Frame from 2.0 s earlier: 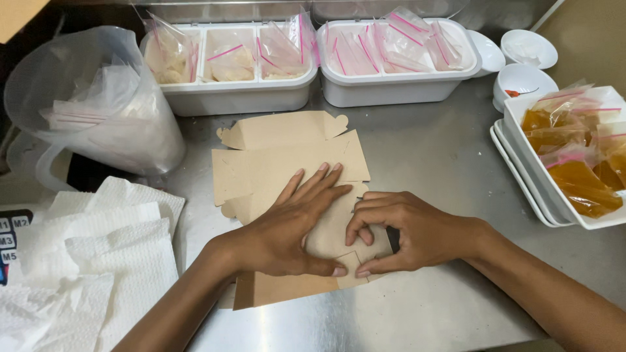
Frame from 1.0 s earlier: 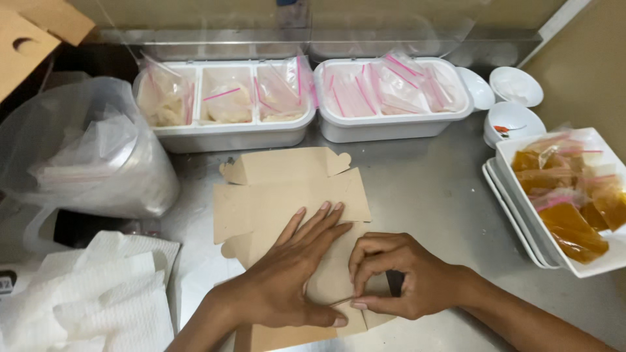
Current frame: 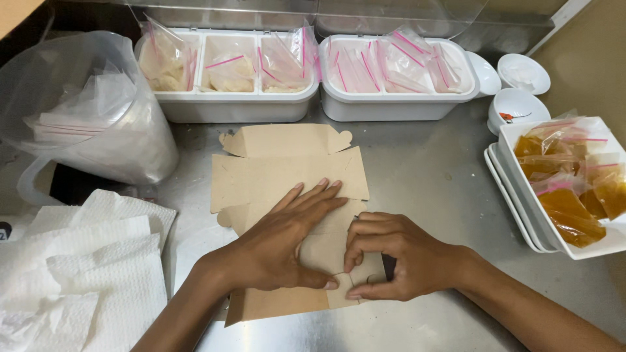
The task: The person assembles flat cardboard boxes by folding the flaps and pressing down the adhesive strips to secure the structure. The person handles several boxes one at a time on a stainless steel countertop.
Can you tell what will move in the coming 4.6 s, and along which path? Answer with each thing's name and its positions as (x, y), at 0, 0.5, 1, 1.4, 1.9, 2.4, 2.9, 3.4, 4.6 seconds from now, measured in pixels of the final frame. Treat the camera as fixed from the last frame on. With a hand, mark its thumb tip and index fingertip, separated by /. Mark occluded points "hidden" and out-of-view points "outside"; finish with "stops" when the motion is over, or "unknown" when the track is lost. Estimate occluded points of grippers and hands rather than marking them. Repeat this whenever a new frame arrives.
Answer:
flat brown cardboard box blank: (293, 217) (294, 215) (292, 216) (291, 216) (290, 220) (293, 221) (290, 225) (303, 226) (310, 224)
left hand: (337, 289)/(348, 202) (338, 291)/(349, 200) (338, 291)/(347, 201) (338, 291)/(346, 201) (335, 290)/(339, 194) outside/(236, 301) outside/(243, 309) outside/(283, 323) (266, 334)/(274, 322)
right hand: (346, 301)/(350, 274) (347, 269)/(354, 261) (341, 273)/(356, 271) (347, 299)/(343, 271) (351, 313)/(338, 275) (344, 295)/(338, 270) (330, 285)/(323, 278) (326, 266)/(302, 252) (331, 324)/(304, 320)

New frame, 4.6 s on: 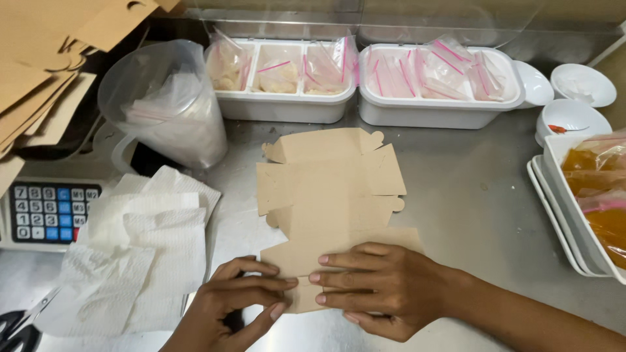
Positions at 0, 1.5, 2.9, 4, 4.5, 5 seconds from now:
left hand: (285, 310)/(293, 301) (300, 285)/(311, 228) (301, 283)/(307, 217) (301, 286)/(302, 208) (306, 297)/(306, 212) (302, 313)/(307, 211)

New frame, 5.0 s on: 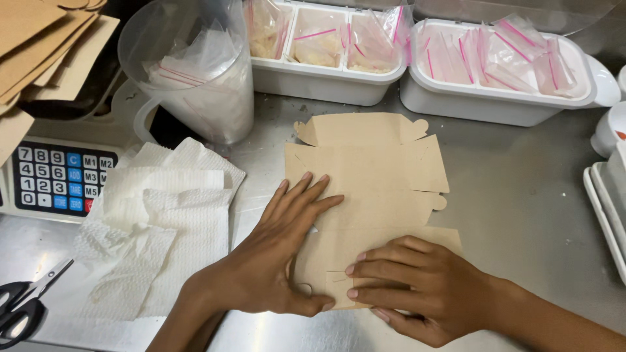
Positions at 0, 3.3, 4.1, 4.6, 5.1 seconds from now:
flat brown cardboard box blank: (368, 207) (380, 213) (373, 214) (368, 213) (369, 209)
right hand: (372, 309)/(351, 298) (387, 306)/(367, 299) (383, 308)/(363, 301) (373, 313)/(354, 303) (374, 310)/(354, 302)

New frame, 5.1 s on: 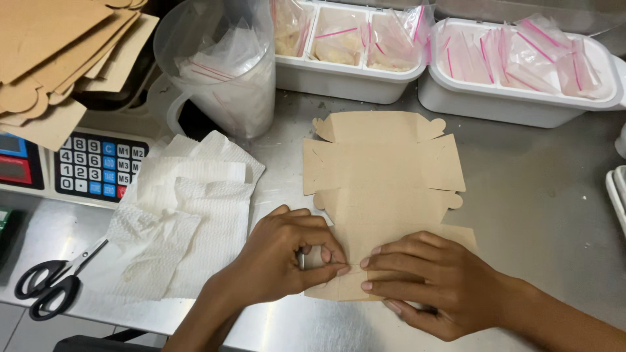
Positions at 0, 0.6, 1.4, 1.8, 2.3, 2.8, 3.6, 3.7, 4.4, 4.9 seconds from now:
flat brown cardboard box blank: (383, 202) (382, 201) (383, 202) (383, 203) (382, 202) (382, 202) (382, 203) (383, 202) (388, 214) (390, 214)
left hand: (350, 270)/(341, 267) (345, 292)/(341, 260) (343, 265)/(343, 244) (345, 276)/(347, 244) (344, 300)/(349, 248) (343, 305)/(348, 255) (347, 275)/(349, 254) (346, 281)/(350, 255) (375, 328)/(347, 255) (337, 308)/(353, 296)
right hand: (385, 299)/(366, 290) (384, 299)/(365, 288) (385, 298)/(366, 287) (386, 299)/(366, 287) (385, 299)/(367, 288) (385, 298)/(365, 286) (386, 298)/(368, 288) (386, 298)/(367, 288) (454, 286)/(435, 246) (492, 314)/(494, 309)

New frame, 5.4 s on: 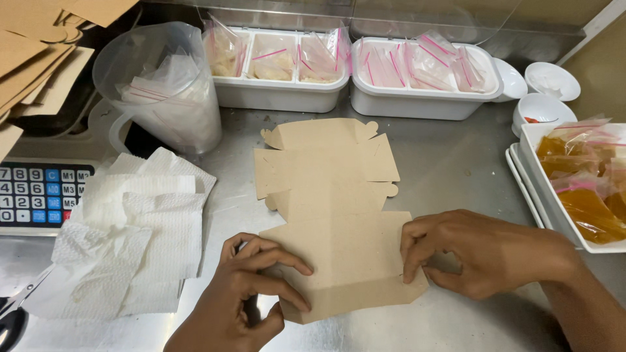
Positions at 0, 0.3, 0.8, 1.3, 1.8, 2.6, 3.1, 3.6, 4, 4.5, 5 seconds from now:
flat brown cardboard box blank: (331, 213) (334, 216) (338, 217) (344, 215) (338, 214) (320, 215) stops
left hand: (275, 313)/(302, 321) (295, 310)/(297, 319) (316, 318)/(316, 290) (327, 299)/(315, 272) (373, 277)/(366, 168) (329, 297)/(368, 183) (344, 281)/(366, 185) stops
right hand: (426, 271)/(411, 289) (421, 271)/(419, 272) (412, 226)/(417, 225) (393, 205)/(396, 229) (380, 225)/(385, 237) (363, 242)/(370, 245) (360, 253)/(373, 256) (350, 285)/(358, 287) (348, 285)/(362, 284) (365, 238)/(376, 243) (354, 269)/(368, 273)

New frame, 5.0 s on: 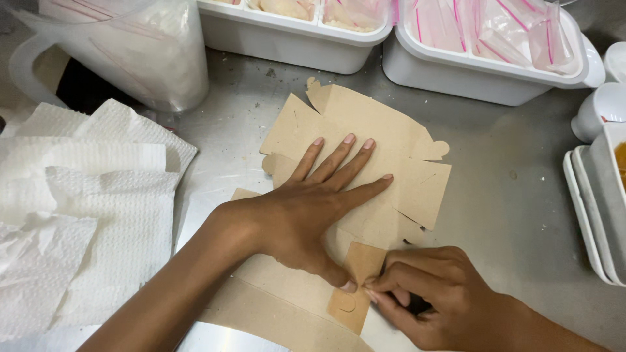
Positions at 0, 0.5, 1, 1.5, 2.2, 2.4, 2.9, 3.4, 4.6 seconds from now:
right hand: (367, 286)/(386, 295) (359, 315)/(369, 326) (386, 257)/(404, 267) (380, 266)/(396, 274) (358, 323)/(370, 328) (357, 314)/(373, 320) (384, 257)/(392, 263) (368, 293)/(383, 299) (384, 258)/(394, 268)

